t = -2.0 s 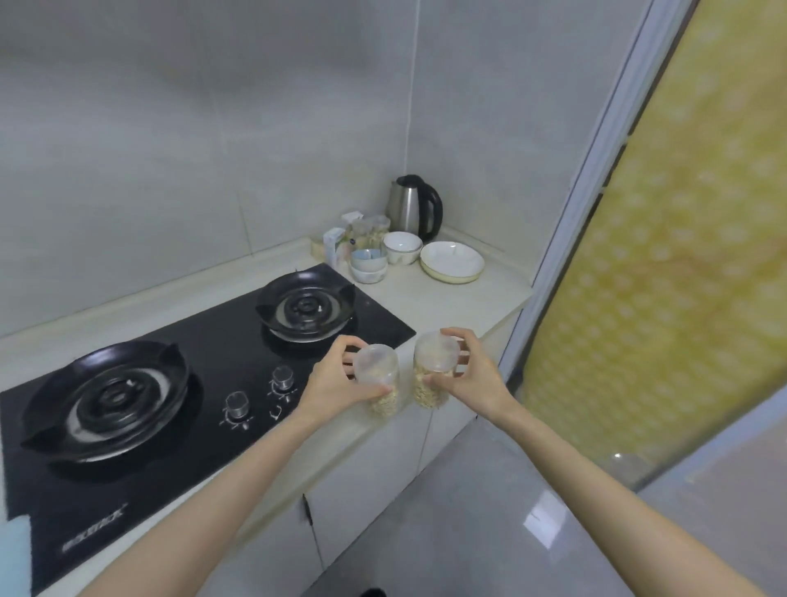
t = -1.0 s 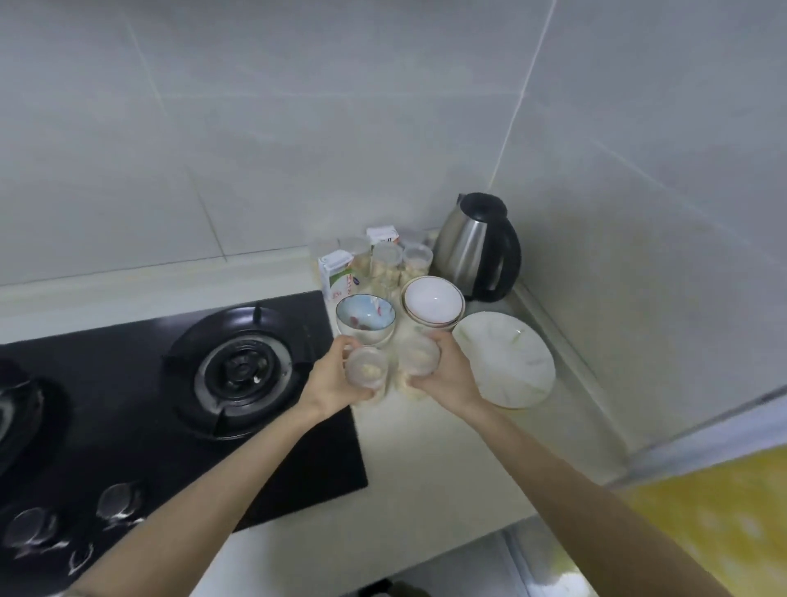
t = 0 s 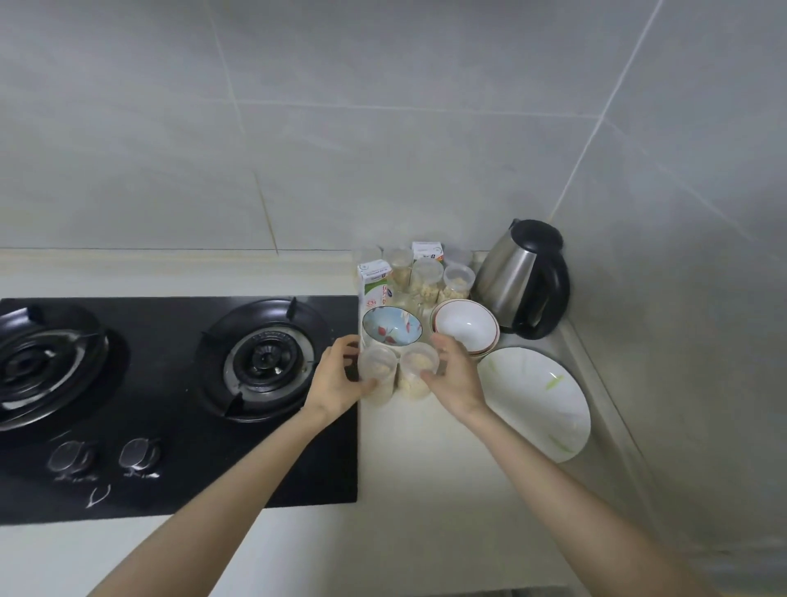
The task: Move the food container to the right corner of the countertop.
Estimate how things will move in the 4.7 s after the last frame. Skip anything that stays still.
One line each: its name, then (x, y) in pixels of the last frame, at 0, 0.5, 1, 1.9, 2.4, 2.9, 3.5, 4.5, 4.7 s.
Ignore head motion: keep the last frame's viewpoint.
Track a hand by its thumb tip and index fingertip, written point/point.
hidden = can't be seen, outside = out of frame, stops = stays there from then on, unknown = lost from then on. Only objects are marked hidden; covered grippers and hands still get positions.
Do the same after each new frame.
clear lidded jar of grains: (378, 373) (335, 419) (270, 488) hidden hidden hidden hidden hidden hidden
left hand: (382, 383)/(361, 339) (227, 404)/(218, 368) outside unknown
right hand: (421, 374)/(429, 338) (305, 379)/(296, 350) outside unknown

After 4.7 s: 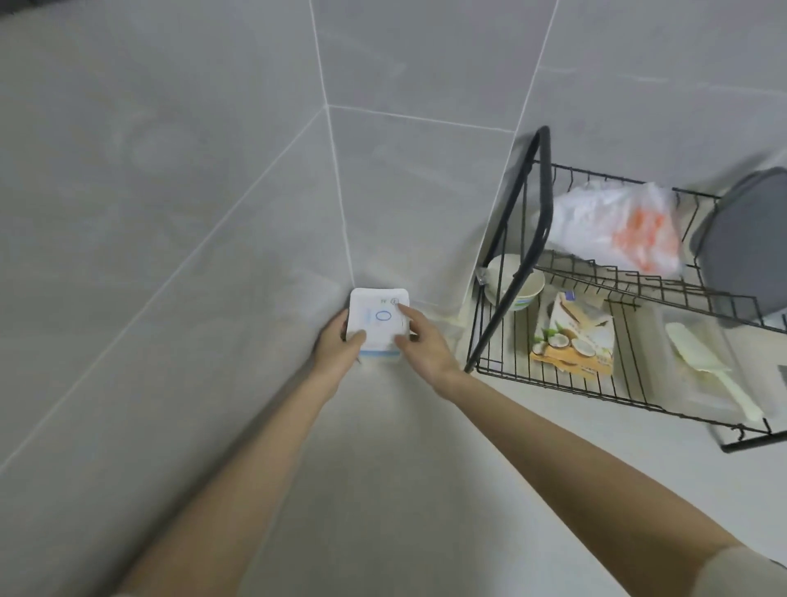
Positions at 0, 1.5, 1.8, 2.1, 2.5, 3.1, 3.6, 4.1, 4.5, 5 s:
white and blue food container: (379, 322) (452, 457) (515, 480) (702, 575) outside hidden hidden hidden hidden hidden
left hand: (363, 338)/(372, 315) (427, 436)/(427, 446) (491, 456)/(493, 465) (715, 579)/(705, 569) outside unknown
right hand: (398, 340)/(398, 307) (493, 495)/(482, 472) (573, 543)/(568, 503) outside outside unknown

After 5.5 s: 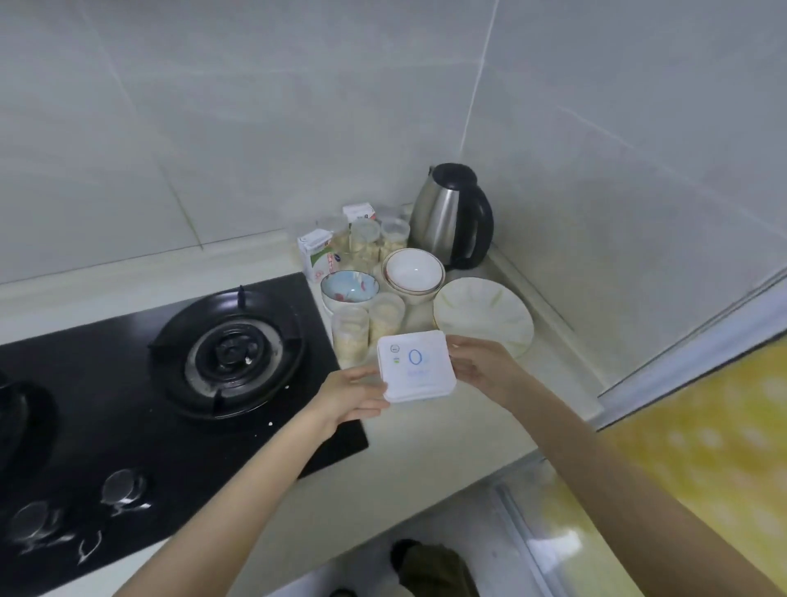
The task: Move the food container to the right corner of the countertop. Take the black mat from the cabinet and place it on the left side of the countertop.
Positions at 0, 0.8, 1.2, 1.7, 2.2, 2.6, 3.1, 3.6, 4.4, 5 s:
white and blue food container: (416, 366) (412, 350) (412, 350) (412, 350) (412, 350) (412, 350) hidden hidden hidden hidden
left hand: (388, 394)/(383, 370) (393, 379)/(377, 366) (289, 485)/(268, 468) outside outside outside outside outside outside outside
right hand: (443, 356)/(432, 343) (458, 329)/(438, 319) (367, 395)/(341, 393) outside outside outside outside outside outside outside

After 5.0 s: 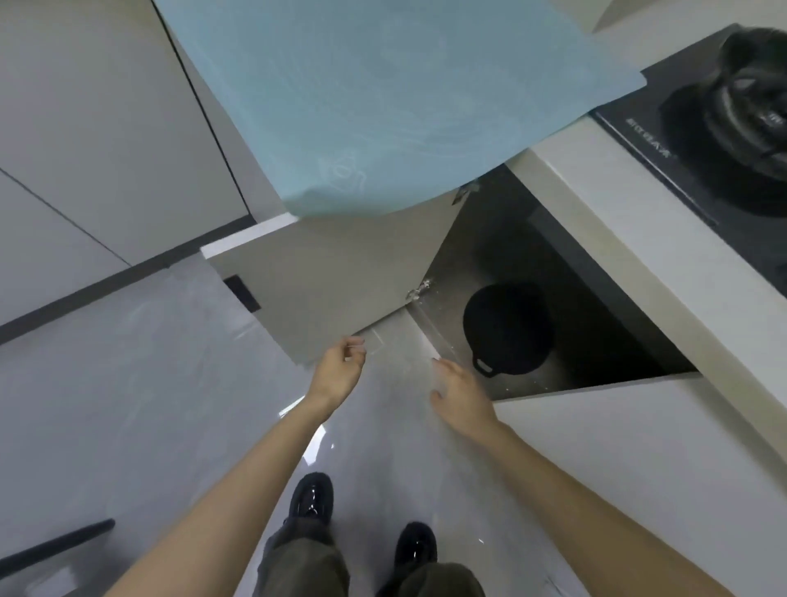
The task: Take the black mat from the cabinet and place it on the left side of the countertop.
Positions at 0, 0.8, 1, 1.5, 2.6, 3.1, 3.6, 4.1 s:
round black mat (griddle) with handles: (508, 329) (508, 329) (508, 329) (500, 340) (467, 355) (451, 377) (411, 497) outside
left hand: (355, 355)/(365, 345) (424, 367)/(429, 360) (431, 361)/(433, 354) (430, 362)/(431, 356) (423, 367)/(428, 355) (400, 390)/(406, 384) (312, 547)/(321, 537) outside
right hand: (436, 391)/(432, 359) (455, 387)/(465, 369) (465, 390)/(479, 364) (464, 393)/(471, 365) (469, 397)/(444, 370) (478, 425)/(431, 384) (492, 533)/(372, 512) outside

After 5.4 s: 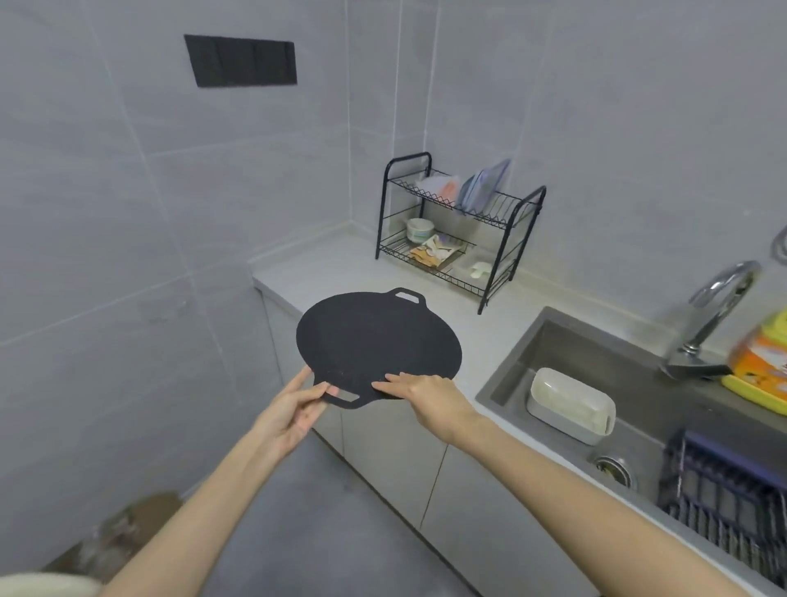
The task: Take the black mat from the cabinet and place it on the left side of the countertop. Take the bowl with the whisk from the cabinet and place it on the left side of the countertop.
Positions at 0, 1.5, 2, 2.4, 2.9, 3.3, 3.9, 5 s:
round black mat (griddle) with handles: (379, 345) (314, 241) (325, 248) (325, 248) hidden hidden hidden hidden
left hand: (327, 391)/(322, 362) (292, 275)/(289, 275) (396, 281)/(398, 277) (558, 360)/(564, 356) outside outside unknown
right hand: (430, 392)/(372, 376) (346, 281)/(335, 276) (442, 315)/(431, 303) (604, 433)/(593, 407) outside unknown

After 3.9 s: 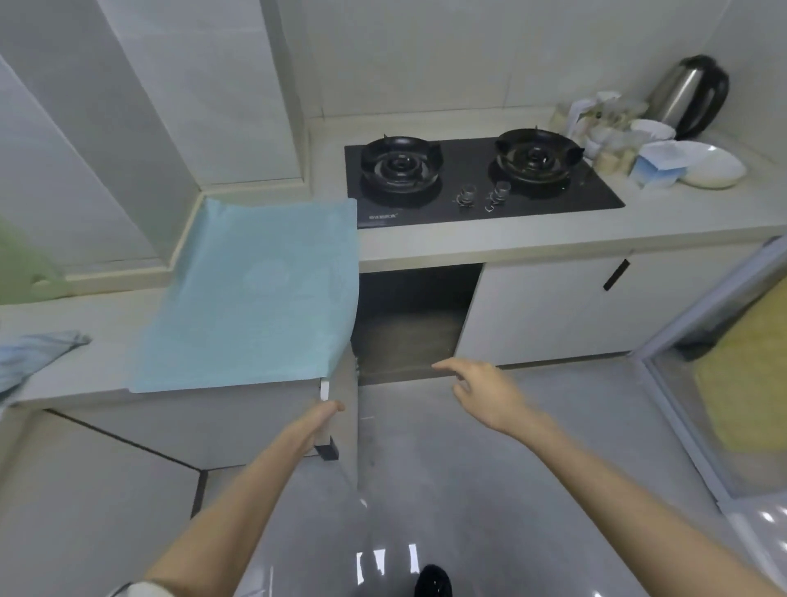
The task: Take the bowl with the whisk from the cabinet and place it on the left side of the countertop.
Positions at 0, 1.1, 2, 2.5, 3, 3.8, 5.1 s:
white cabinet door with black handle: (341, 412) (402, 325) (380, 342) (380, 342) (380, 342) (380, 342) hidden
white cabinet door with black handle: (664, 295) (664, 295) (660, 304) (664, 322) (698, 356) stops
left hand: (344, 409)/(333, 406) (470, 284)/(456, 258) (592, 263)/(587, 260) (652, 282)/(647, 277) (744, 300)/(741, 295) (748, 283)/(735, 282) (576, 316)/(570, 321)
right hand: (461, 382)/(434, 364) (563, 263)/(550, 259) (627, 277)/(626, 268) (695, 288)/(699, 317) outside outside/(784, 302) (587, 332)/(587, 325)

